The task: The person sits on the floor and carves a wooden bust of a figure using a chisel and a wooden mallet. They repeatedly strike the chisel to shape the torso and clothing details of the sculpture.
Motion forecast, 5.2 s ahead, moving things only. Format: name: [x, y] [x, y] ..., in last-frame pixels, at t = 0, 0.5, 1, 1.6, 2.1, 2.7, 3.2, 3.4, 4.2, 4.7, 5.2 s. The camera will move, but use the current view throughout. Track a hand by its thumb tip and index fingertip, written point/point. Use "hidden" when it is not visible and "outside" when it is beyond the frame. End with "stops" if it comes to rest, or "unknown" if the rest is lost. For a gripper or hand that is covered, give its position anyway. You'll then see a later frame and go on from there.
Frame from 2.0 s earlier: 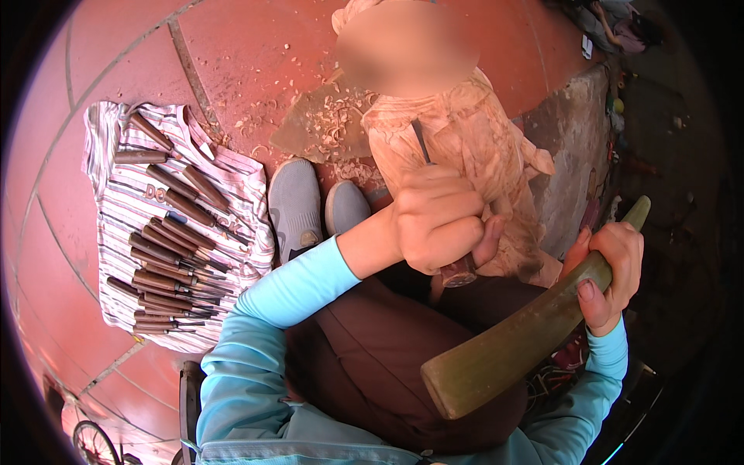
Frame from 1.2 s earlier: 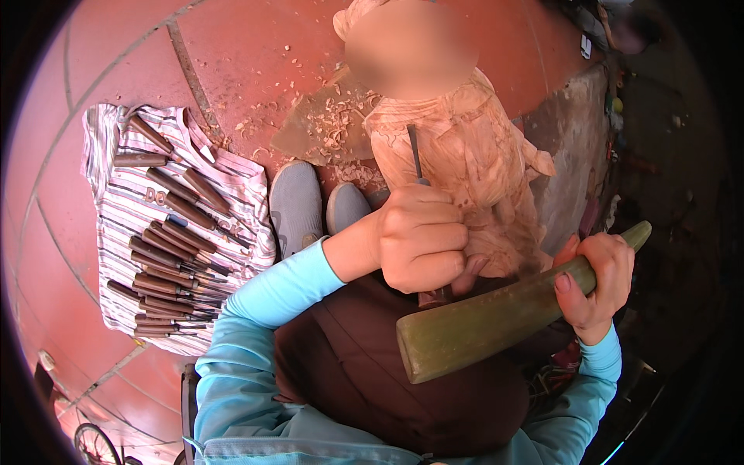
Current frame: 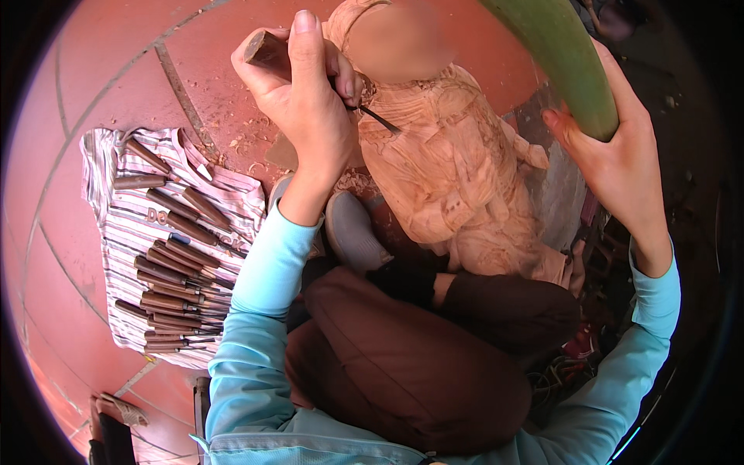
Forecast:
wood-handled carving chisel: [320, 84] [319, 94] [345, 98] [341, 106] [360, 91] [384, 104] [450, 216] [445, 214] [445, 219] [443, 214] [439, 214]
long green club mallet: [564, 52] [546, 32] [407, 15] [463, 36] [553, 24] [550, 63] [568, 272] [568, 308] [561, 341] [551, 323] [543, 313]
left hand: [287, 23]/[293, 27] [274, 52]/[287, 27] [318, 54]/[339, 39] [265, 53]/[340, 86] [345, 51]/[347, 18] [412, 98]/[370, 62] [464, 259]/[476, 261] [500, 252]/[465, 257] [498, 253]/[459, 261] [493, 245]/[460, 254] [483, 245]/[454, 254]
right hand: [558, 112]/[559, 33] [547, 87]/outside [545, 67]/outside [561, 86]/outside [567, 90]/outside [584, 119]/[584, 45] [562, 251]/[591, 219] [562, 255]/[593, 244] [574, 249]/[599, 287] [576, 243]/[593, 281] [572, 235]/[572, 259]

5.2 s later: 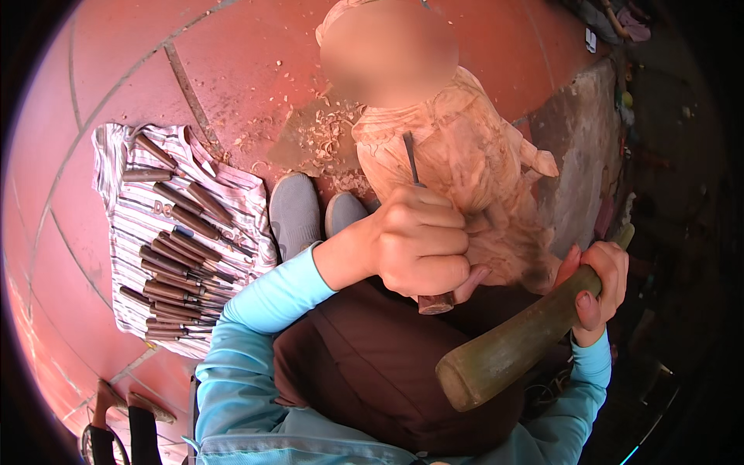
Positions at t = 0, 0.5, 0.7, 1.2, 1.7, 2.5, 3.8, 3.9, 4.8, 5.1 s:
wood-handled carving chisel: [424, 221] [425, 222] [422, 215] [416, 217] [425, 220] [424, 216] [409, 211] [342, 208] [303, 86] [308, 91]
long green club mallet: [535, 331] [537, 343] [534, 338] [525, 323] [529, 327] [529, 325] [515, 294] [521, 292] [568, 152] [515, 72]
left hand: [470, 256]/[438, 263] [470, 255]/[438, 262] [469, 244]/[423, 255] [466, 242]/[436, 253] [472, 248]/[433, 257] [469, 244]/[443, 253] [450, 231]/[409, 244] [416, 218]/[382, 230] [239, 41]/[279, 18] [260, 44]/[275, 29]
right hand: [574, 249]/[569, 276] [573, 250]/[575, 280] [570, 248]/[568, 272] [575, 246]/[566, 275] [573, 243]/[571, 257] [571, 244]/[569, 273] [565, 243]/[558, 260] [562, 241]/[566, 243] [555, 194]/[583, 138] [538, 142]/[548, 55]

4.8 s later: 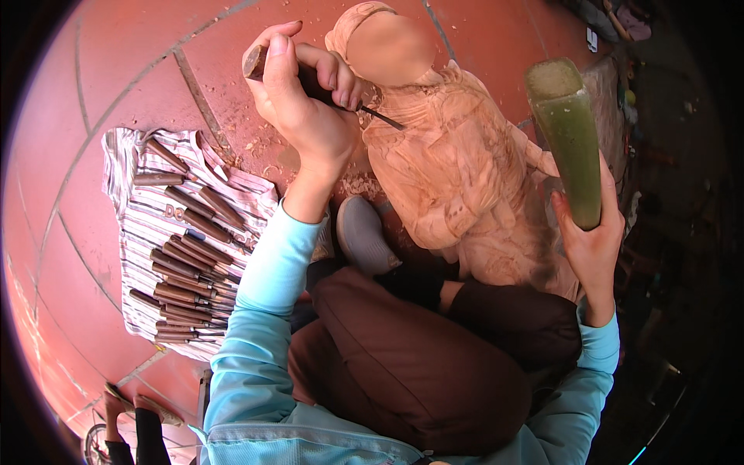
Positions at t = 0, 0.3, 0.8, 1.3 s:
wood-handled carving chisel: [320, 90] [325, 95] [351, 94] [340, 87]
long green club mallet: [572, 151] [520, 76] outside outside
left hand: [258, 45]/[296, 25] [278, 49]/[292, 35] [340, 61]/[351, 54] [313, 41]/[319, 33]
right hand: [561, 192]/[586, 137] [543, 142]/[550, 59] [539, 31]/outside [528, 44]/outside

